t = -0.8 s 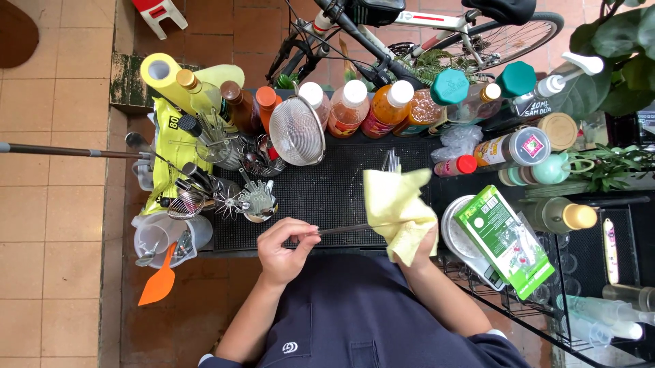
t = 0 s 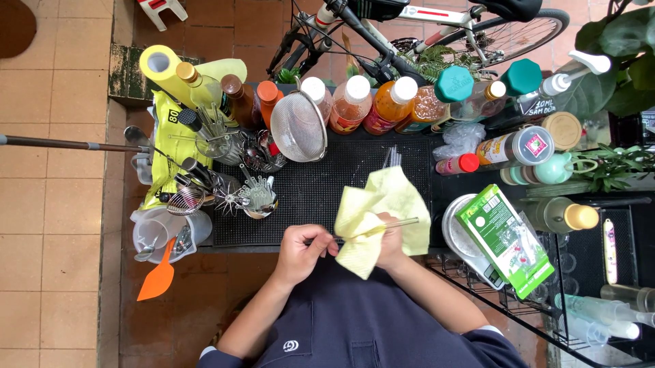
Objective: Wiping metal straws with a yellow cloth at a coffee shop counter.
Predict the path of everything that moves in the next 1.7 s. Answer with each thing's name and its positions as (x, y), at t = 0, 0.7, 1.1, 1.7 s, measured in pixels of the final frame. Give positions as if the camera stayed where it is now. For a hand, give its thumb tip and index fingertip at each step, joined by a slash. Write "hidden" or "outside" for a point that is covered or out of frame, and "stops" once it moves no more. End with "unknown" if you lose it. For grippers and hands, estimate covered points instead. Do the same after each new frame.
yellow cloth: (381, 215) (396, 208) (419, 209) (381, 208)
metal straw: (363, 231) (347, 224) (359, 237) hidden
left hand: (331, 234)/(334, 248) (322, 229)/(314, 223) (334, 238)/(334, 245) (337, 231)/(342, 242)
right hand: (354, 239)/(353, 232) (417, 204)/(397, 180) (419, 211)/(404, 191) (344, 239)/(344, 232)

